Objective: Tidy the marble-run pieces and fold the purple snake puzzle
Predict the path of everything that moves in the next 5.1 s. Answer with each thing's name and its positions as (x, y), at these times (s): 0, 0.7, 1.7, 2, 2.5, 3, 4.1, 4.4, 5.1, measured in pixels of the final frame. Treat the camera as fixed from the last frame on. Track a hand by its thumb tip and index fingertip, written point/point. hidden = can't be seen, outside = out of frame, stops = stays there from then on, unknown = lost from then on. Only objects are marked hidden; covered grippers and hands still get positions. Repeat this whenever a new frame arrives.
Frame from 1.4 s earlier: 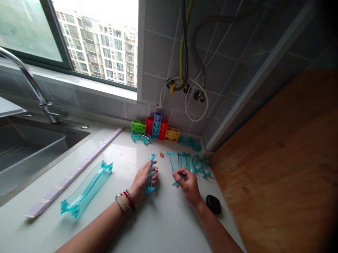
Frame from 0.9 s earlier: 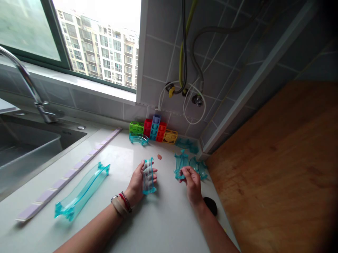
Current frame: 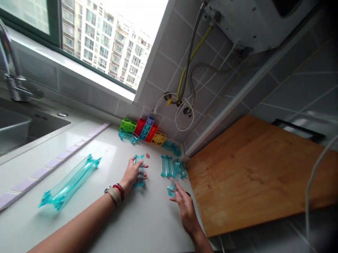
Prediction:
straight teal track piece: (173, 183) hidden (180, 183) stops
straight teal track piece: (139, 171) (141, 172) (143, 178) (143, 178) (141, 178) (143, 180) (155, 169) stops
left hand: (145, 160)/(140, 157) (149, 161)/(143, 158) (151, 165)/(148, 164) (150, 165)/(148, 166) (146, 164)/(146, 165) (150, 170)/(149, 169) (160, 162)/(155, 160) (161, 162)/(156, 160) outside

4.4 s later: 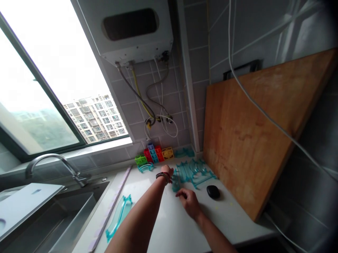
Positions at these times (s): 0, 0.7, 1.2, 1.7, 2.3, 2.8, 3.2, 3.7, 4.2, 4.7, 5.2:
long wavy teal track piece: (119, 217) (119, 217) (119, 217) (124, 211) (163, 207) (147, 195) (156, 169) (164, 166) (165, 170) stops
long wavy teal track piece: (120, 219) (120, 219) (120, 219) (125, 214) (168, 214) (186, 206) (187, 207) (187, 205) (186, 205) (187, 200) (191, 198)
left hand: (176, 172)/(173, 173) outside outside (126, 221)/(120, 207) (169, 222)/(159, 205) (155, 199)/(146, 189) (160, 175)/(158, 169) (164, 171)/(163, 167) (164, 172)/(162, 169) (178, 195)/(177, 200) (188, 221)/(188, 216)
right hand: (179, 197)/(177, 199) (178, 200)/(177, 203) (177, 202)/(176, 205) (179, 206)/(176, 207) (170, 222)/(176, 225) (181, 197)/(185, 206) (182, 198)/(189, 207) (182, 198)/(190, 207) (181, 200)/(189, 208) (181, 198)/(188, 205) (184, 195)/(191, 205)

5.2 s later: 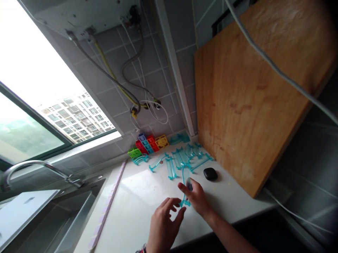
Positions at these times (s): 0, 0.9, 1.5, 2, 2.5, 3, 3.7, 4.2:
long wavy teal track piece: (186, 185) (161, 182) stops
curved teal track piece: (140, 159) (140, 159) (140, 159) (143, 157) (144, 158) (139, 155) (163, 204) (145, 183)
curved teal track piece: (141, 160) (141, 160) (141, 160) (144, 159) (144, 159) (140, 156) (169, 204) (180, 186)
left hand: (186, 209)/(185, 204) (158, 194)/(158, 195) (149, 176)/(146, 183) (142, 160)/(140, 157) (142, 161)/(140, 157) (141, 158)/(140, 157) (165, 201)/(161, 201) (148, 185)/(145, 187)
right hand: (179, 184)/(188, 191) (176, 189)/(175, 192) (175, 191)/(174, 197) (172, 195)/(173, 201) (173, 197)/(173, 202) (173, 197)/(173, 202) (168, 219)/(170, 208) (176, 189)/(184, 188)

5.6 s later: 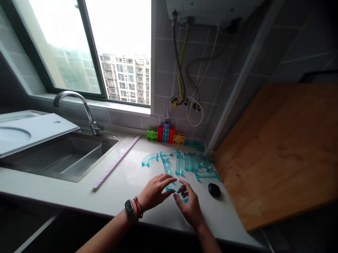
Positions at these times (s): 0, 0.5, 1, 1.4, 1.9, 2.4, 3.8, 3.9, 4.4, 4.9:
curved teal track piece: (178, 190) (195, 185) (191, 182) stops
curved teal track piece: (193, 144) (193, 144) (193, 144) (193, 144) (190, 142) hidden (174, 177) (171, 182) (171, 178) (158, 172)
curved teal track piece: (192, 145) (192, 145) (192, 145) (192, 145) (189, 143) hidden (172, 178) (167, 182) (158, 181) (131, 160)
left hand: (172, 192)/(178, 182) (182, 182)/(185, 179) (148, 167)/(151, 168) (151, 177)/(154, 177) (156, 183)/(159, 186) (160, 189)/(162, 191) (160, 188)/(161, 172) (160, 191)/(160, 171) (153, 184)/(156, 175) (134, 161)/(133, 158)
right hand: (176, 194)/(179, 183) (195, 185)/(199, 184) (190, 179)/(198, 179) (192, 164)/(195, 165) (188, 143)/(190, 141) unknown

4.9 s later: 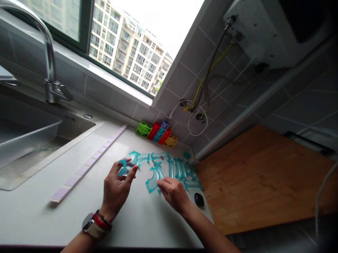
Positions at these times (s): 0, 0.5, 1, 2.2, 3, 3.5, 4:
curved teal track piece: (128, 163) (128, 163) (132, 165) (135, 153) (123, 157) stops
left hand: (137, 167)/(131, 161) (136, 167)/(131, 161) (139, 171)/(134, 163) (137, 156)/(123, 159) (126, 152)/(121, 148) (136, 142)/(132, 137) (167, 145)/(166, 140)
right hand: (160, 186)/(155, 184) (155, 182)/(150, 181) (164, 208)/(158, 204) (172, 207)/(165, 205) (181, 202)/(170, 201) (174, 205)/(168, 220) (176, 203)/(167, 221)

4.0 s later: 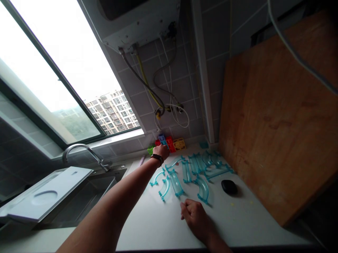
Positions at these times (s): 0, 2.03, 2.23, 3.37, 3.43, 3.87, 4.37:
small teal ring piece: (204, 145) (191, 145) (176, 151) (157, 163) (157, 163) (158, 163) (160, 166)
small teal ring piece: (204, 143) (191, 143) (175, 150) (156, 161) (156, 161) (157, 160) (148, 175)
left hand: (168, 153)/(166, 150) (190, 145)/(190, 141) (176, 149)/(175, 146) (158, 164)/(155, 158) (157, 163)/(154, 159) (158, 161)/(156, 159) (151, 183)/(149, 173)

